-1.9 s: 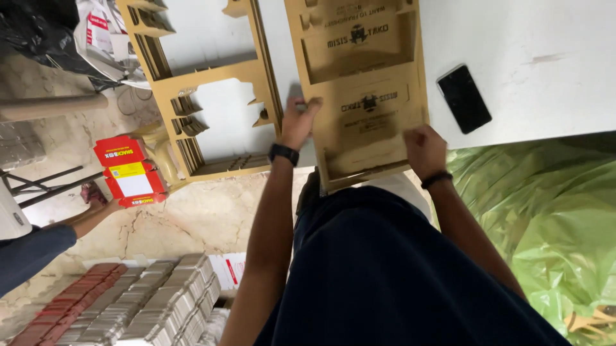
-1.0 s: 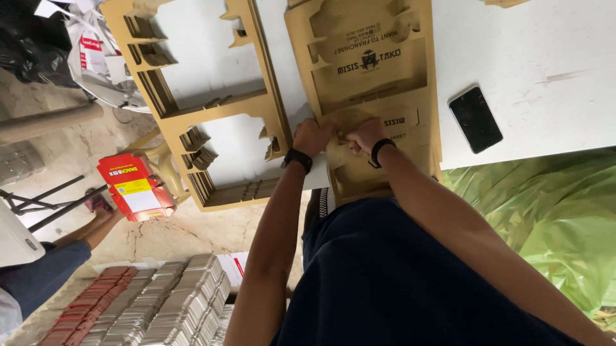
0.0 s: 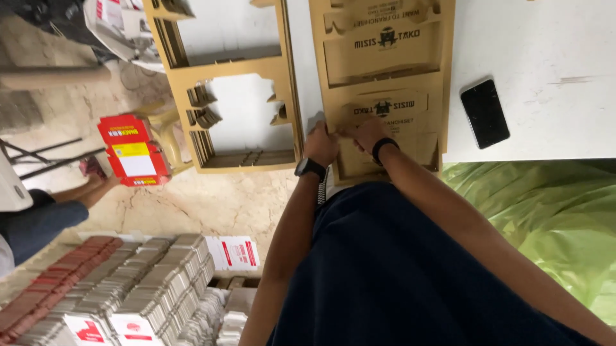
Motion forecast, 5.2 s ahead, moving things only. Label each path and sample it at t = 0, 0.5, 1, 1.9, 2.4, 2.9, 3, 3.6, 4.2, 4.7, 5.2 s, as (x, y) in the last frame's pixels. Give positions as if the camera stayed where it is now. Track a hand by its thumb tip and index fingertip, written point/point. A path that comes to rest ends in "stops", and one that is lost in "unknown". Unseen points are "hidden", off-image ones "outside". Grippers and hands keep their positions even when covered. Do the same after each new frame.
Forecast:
brown cardboard offcut frames: (385, 84) (385, 85) (386, 84) (387, 85) (384, 88) (369, 70) (380, 80) (382, 86) (386, 85) (384, 85) (381, 85)
left hand: (336, 134)/(329, 132) (339, 146)/(327, 138) (338, 137)/(344, 142) (348, 134)/(335, 134) (345, 123)/(323, 120) (370, 103)/(371, 109) (352, 125)/(336, 111) (334, 121)/(325, 118) (405, 108)/(363, 88) (427, 101)/(358, 84) (423, 98)/(358, 82)
right hand: (341, 129)/(354, 145) (336, 131)/(356, 145) (339, 132)/(351, 142) (361, 160)/(366, 166) (349, 122)/(351, 140) (344, 121)/(349, 132) (351, 121)/(354, 132) (420, 99)/(435, 98) (431, 93)/(438, 90) (426, 97)/(435, 96) (422, 103)/(436, 106)

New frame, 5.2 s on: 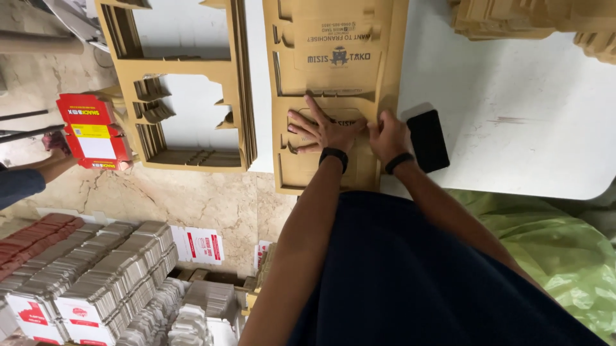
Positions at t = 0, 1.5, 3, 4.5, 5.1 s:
left hand: (365, 119)/(303, 96) (355, 138)/(313, 101) (359, 165)/(341, 108) (346, 127)/(309, 103) (343, 126)/(304, 99)
right hand: (369, 124)/(381, 128) (370, 146)/(382, 139) (367, 166)/(386, 166) (373, 114)/(367, 130) (374, 115)/(377, 127)

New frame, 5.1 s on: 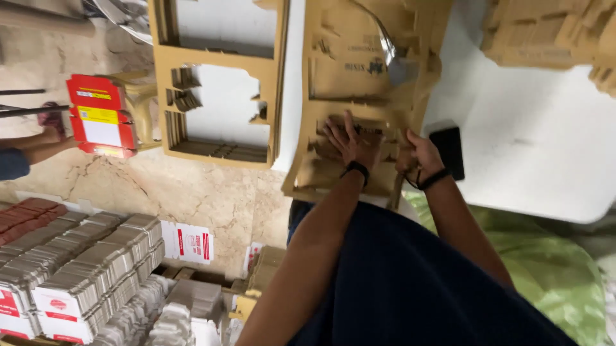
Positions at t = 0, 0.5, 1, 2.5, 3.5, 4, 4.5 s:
brown cardboard offcut frames: (356, 106) (363, 115) (364, 109) (363, 120) (384, 187) (436, 211) (354, 166)
bunch of printed brown box blanks: (352, 151) (354, 154) (354, 154) (352, 148) (364, 146) stops
left hand: (374, 137)/(342, 107) (328, 125)/(319, 97) (325, 122)/(319, 102) (321, 132)/(313, 113) (362, 199)/(360, 171) (381, 223)/(400, 203) (293, 169)/(265, 125)
right hand: (404, 129)/(402, 141) (407, 131)/(405, 152) (414, 124)/(408, 137) (349, 166)/(343, 147) (374, 202)/(373, 198) (458, 179)/(497, 149) (425, 170)/(452, 128)

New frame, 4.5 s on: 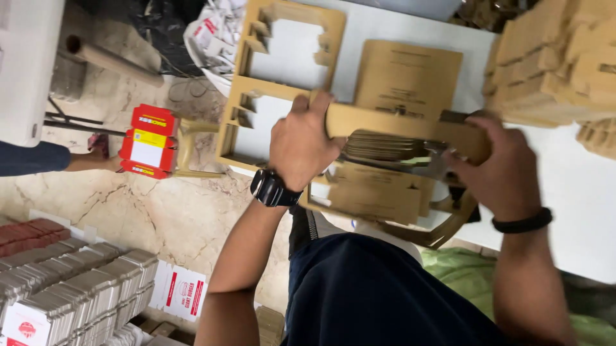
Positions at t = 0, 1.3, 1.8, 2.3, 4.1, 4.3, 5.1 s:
brown cardboard offcut frames: (399, 125) (260, 66) (289, 98) (272, 82) stops
bunch of printed brown box blanks: (380, 187) (380, 187) (380, 187) (379, 177) (382, 176) (391, 201) (464, 228)
left hand: (344, 140)/(331, 99) (212, 71)/(214, 39) (255, 104)/(256, 87) (221, 93)/(210, 65) (344, 162)/(339, 144) (344, 178)/(341, 164) (412, 210)/(401, 190)
right hand: (449, 158)/(470, 122) (297, 94)/(316, 72) (312, 116)/(324, 101) (352, 148)/(369, 143) unknown

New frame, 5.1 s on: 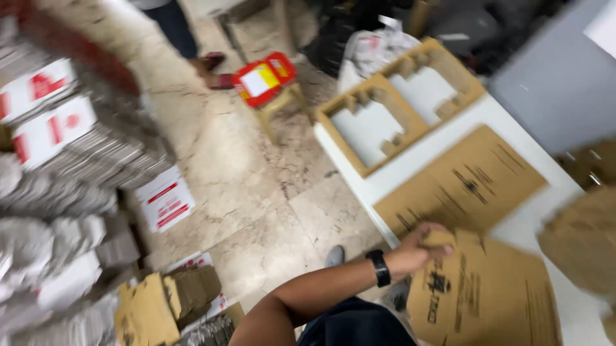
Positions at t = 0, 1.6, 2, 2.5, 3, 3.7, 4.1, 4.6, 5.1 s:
bunch of printed brown box blanks: (481, 293) outside stops
stack of printed brown cardboard sheets: (460, 194) (460, 194) (460, 194) (453, 189) (457, 185) (473, 176) (457, 190) (458, 189) (475, 177)
left hand: (449, 249)/(446, 234) (389, 257)/(387, 249) (371, 221)/(365, 202) (375, 212)/(364, 208) (400, 197)/(385, 197) (407, 167)/(405, 171) (443, 158)/(433, 156) (443, 160)/(427, 167) (395, 182)/(416, 165)
right hand: (453, 339)/(480, 307) outside (452, 305)/(454, 302) (418, 274)/(428, 278) (432, 270)/(433, 279) (497, 230)/(492, 230) (504, 207)/(497, 214) (496, 215)/(496, 218) (467, 253)/(477, 242)

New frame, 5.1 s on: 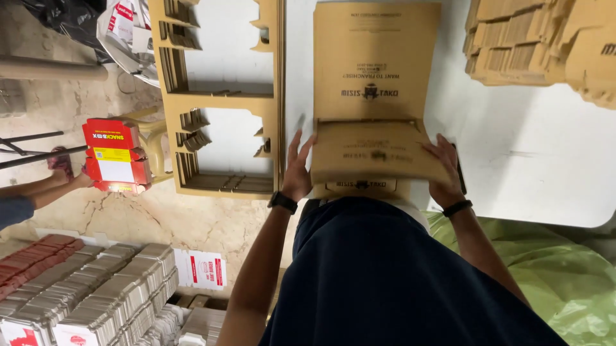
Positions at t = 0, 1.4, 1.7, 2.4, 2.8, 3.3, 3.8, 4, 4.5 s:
left hand: (313, 162)/(312, 136) (328, 181)/(319, 175) (326, 179)/(317, 177) (328, 182)/(319, 180) (329, 186)/(323, 185) (327, 160)/(318, 169) (325, 163)/(317, 172) stops
right hand: (425, 165)/(426, 145) (331, 190)/(342, 199) (330, 186)/(337, 194) (338, 185)/(350, 191) (340, 187)/(348, 195) (334, 164)/(340, 179) (324, 156)/(333, 161) (324, 173)/(335, 181) (323, 173)/(332, 181)

